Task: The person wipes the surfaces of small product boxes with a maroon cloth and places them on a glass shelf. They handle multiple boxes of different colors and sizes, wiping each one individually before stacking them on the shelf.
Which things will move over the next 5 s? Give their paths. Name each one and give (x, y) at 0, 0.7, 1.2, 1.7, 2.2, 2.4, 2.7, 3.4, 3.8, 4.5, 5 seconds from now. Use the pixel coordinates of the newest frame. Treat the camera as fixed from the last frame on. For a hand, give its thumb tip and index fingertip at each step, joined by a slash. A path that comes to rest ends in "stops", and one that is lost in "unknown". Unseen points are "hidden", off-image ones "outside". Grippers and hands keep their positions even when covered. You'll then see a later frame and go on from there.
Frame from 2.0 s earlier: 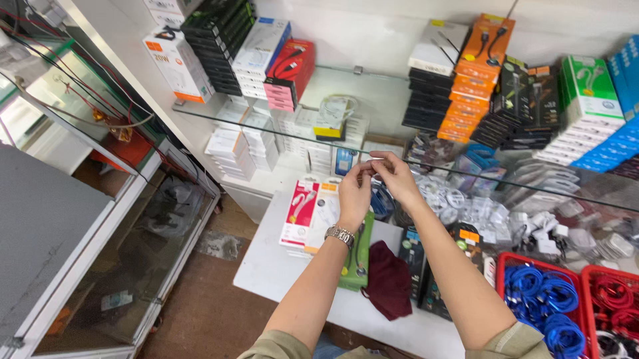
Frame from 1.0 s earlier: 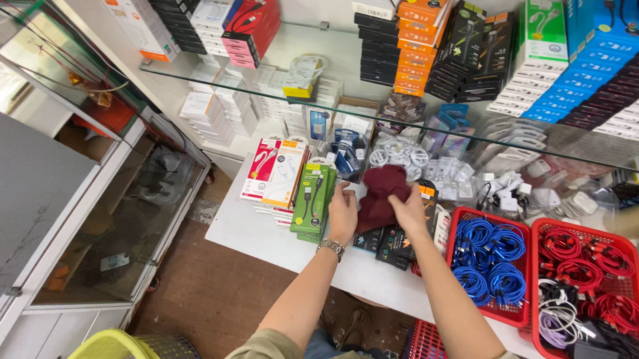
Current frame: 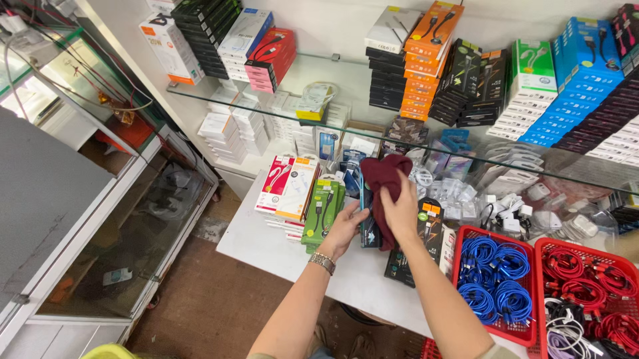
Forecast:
maroon cloth: (383, 184) (392, 171) (361, 181) (367, 198) (357, 244) (357, 244) (357, 244) (357, 244) (357, 244) (357, 244) (363, 235)
black and blue cable box: (367, 211) (356, 188) (317, 169) (325, 178) (313, 175) (288, 144) (262, 79) (250, 46) (247, 39) (258, 46) (258, 46)
left hand: (364, 213)/(361, 203) (353, 210)/(346, 191) (334, 183)/(318, 172) (325, 184)/(319, 171) (310, 177)/(297, 163) (288, 151)/(277, 140) (258, 108)/(252, 100) (253, 81)/(249, 63) (253, 73)/(241, 51) (338, 164)/(341, 159) (345, 202)/(346, 199)
right hand: (383, 188)/(398, 171) (398, 164)/(403, 154) (355, 196)/(376, 181) (364, 203)/(374, 182) (348, 193)/(344, 184) (307, 175)/(309, 151) (278, 107)/(287, 91) (259, 81)/(265, 60) (261, 75)/(270, 54) (343, 199)/(353, 183) (367, 228)/(377, 215)

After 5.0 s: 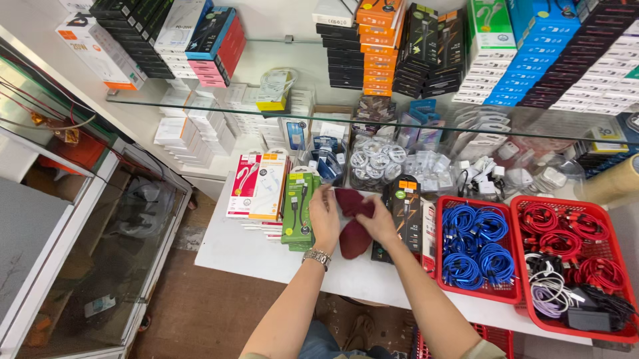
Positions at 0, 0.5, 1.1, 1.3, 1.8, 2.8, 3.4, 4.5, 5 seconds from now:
maroon cloth: (353, 221) (422, 202) (391, 173) (424, 177) (421, 182) (365, 195) (377, 163) (344, 218) (344, 218)
black and orange cable box: (403, 211) (399, 196) (383, 222) (378, 211) (381, 204) (331, 179) (341, 198) (261, 77) (250, 64)
left hand: (330, 192)/(330, 188) (399, 209)/(396, 204) (374, 188)/(387, 188) (388, 210)/(387, 196) (384, 210)/(378, 192) (311, 170)/(332, 160) (330, 177)/(353, 182) (251, 97)/(246, 86) (257, 111)/(252, 91)
right hand: (356, 214)/(364, 199) (425, 202)/(439, 190) (384, 196)/(397, 176) (424, 165)/(437, 155) (424, 164)/(431, 159) (363, 205)/(379, 182) (374, 154)/(380, 142) (269, 90)/(281, 72) (263, 94)/(266, 74)

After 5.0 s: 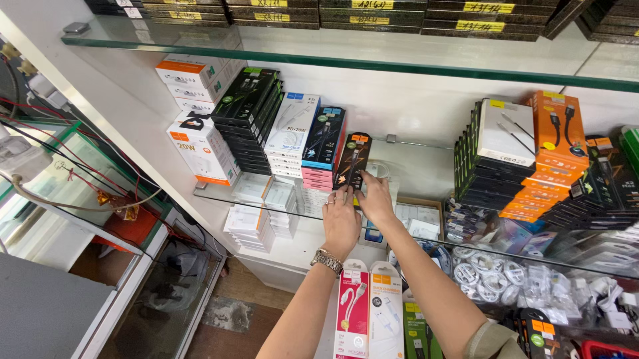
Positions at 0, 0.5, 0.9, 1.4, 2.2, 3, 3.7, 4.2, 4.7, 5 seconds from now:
maroon cloth: (455, 353) (455, 353) (455, 353) (455, 353) (477, 327) (525, 286) (493, 298) (498, 308) (497, 291) (503, 273)
black and orange cable box: (539, 337) (539, 337) (539, 337) (519, 344) (446, 315) (509, 315) (489, 316) (490, 328) (498, 347) (496, 356)
left hand: (353, 212)/(349, 188) (387, 219)/(381, 198) (492, 293)/(488, 278) (515, 343)/(496, 325) (445, 309)/(430, 282) (505, 324)/(495, 304) (485, 300)/(503, 296) (477, 299)/(468, 290) (499, 310)/(505, 300) (500, 318)/(507, 312)
right hand: (358, 191)/(362, 169) (383, 207)/(381, 192) (504, 284)/(501, 274) (533, 341)/(537, 335) (480, 329)/(486, 310) (549, 307)/(539, 281) (516, 333)/(523, 310) (529, 325)/(517, 294) (531, 322)/(540, 288) (548, 293)/(548, 276)

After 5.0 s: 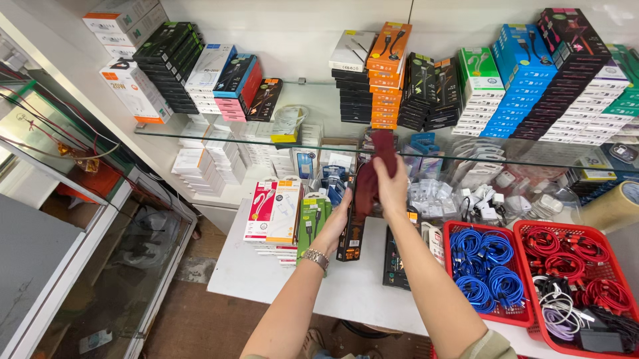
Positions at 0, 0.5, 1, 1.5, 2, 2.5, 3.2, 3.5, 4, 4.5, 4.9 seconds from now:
maroon cloth: (374, 175) (348, 241) (358, 265) (358, 265) hidden hidden (352, 271) (357, 268) (403, 248) (396, 245) (400, 217)
black and orange cable box: (351, 219) (324, 182) (332, 191) (291, 146) (263, 103) (262, 99) stops
black and orange cable box: (401, 251) (401, 251) (401, 251) (401, 251) (401, 251) (401, 251) (401, 251) (401, 251) (402, 235) (404, 229) (390, 224)
left hand: (347, 188)/(365, 193) (300, 167)/(326, 167) (315, 175)/(313, 172) (279, 144)/(280, 139) (261, 135)/(254, 119) (264, 133)/(260, 118) (342, 191)/(343, 184) (354, 201)/(354, 194) (386, 229)/(390, 234) (388, 216)/(405, 227) (388, 228)/(388, 219)
right hand: (374, 164)/(381, 157) (353, 235)/(358, 222) (341, 207)/(328, 207) (298, 164)/(302, 152) (267, 127)/(273, 109) (271, 124)/(278, 106) (332, 252)/(343, 223) (352, 258)/(351, 233) (404, 241)/(420, 227) (394, 236)/(406, 216) (404, 202)/(411, 193)

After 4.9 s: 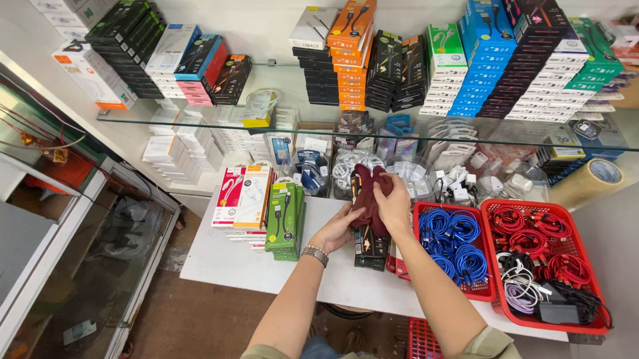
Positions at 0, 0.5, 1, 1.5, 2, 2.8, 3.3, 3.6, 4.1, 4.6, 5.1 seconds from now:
maroon cloth: (371, 197) (389, 187) (382, 186) (354, 194) (358, 202) (331, 241) (331, 241) (331, 241) (331, 241) (331, 241) (345, 213)
black and orange cable box: (361, 204) (347, 203) (341, 205) (306, 184) (334, 189) (270, 134) (233, 76) (235, 75) (232, 70) stops
left hand: (361, 209)/(363, 200) (353, 204)/(348, 186) (345, 207)/(340, 191) (305, 182)/(296, 173) (314, 182)/(322, 175) (256, 142)/(246, 135) (221, 106)/(209, 91) (231, 120)/(219, 94) (247, 122)/(236, 101) (322, 166)/(320, 154) (323, 197)/(318, 192)
right hand: (376, 183)/(383, 173) (405, 167)/(397, 164) (383, 168)/(384, 160) (345, 191)/(366, 171) (372, 186)/(371, 176) (272, 149)/(280, 134) (240, 100)/(254, 80) (241, 105)/(246, 85) (252, 108)/(253, 96) (318, 191)/(325, 177) (350, 216)/(358, 198)

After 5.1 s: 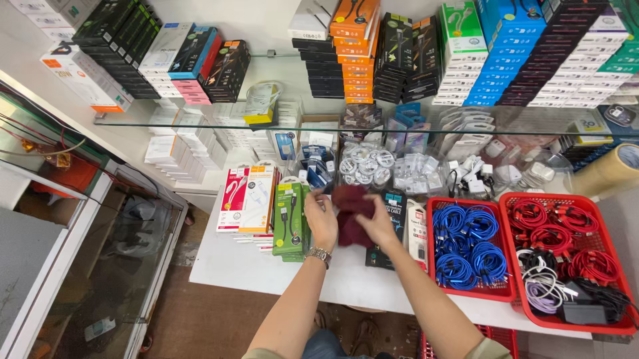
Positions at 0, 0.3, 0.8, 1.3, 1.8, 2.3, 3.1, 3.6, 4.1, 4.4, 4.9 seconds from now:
maroon cloth: (351, 213) (405, 202) (414, 213) (389, 185) (384, 180) (381, 173) (377, 193) (343, 238) (341, 236) (341, 236) hidden
black and teal data cable box: (389, 224) (382, 231) (385, 211) (371, 212) (353, 211) (352, 217) (324, 192) (308, 184) (259, 137) (229, 77) (215, 58)
left hand: (327, 198)/(322, 193) (375, 214)/(370, 211) (388, 217)/(380, 213) (367, 204)/(366, 195) (356, 216)/(351, 197) (348, 208)/(347, 192) (303, 192)/(304, 185) (289, 180)/(287, 176) (249, 133)/(237, 125) (214, 104)/(208, 96) (228, 110)/(218, 83)
right hand: (356, 217)/(365, 197) (410, 203)/(424, 190) (417, 214)/(427, 200) (387, 191)/(403, 174) (376, 178)/(394, 160) (380, 168)/(383, 157) (381, 188)/(386, 173) (335, 225)/(350, 211) (280, 153)/(281, 136) (249, 93)/(259, 79) (233, 87)/(241, 66)

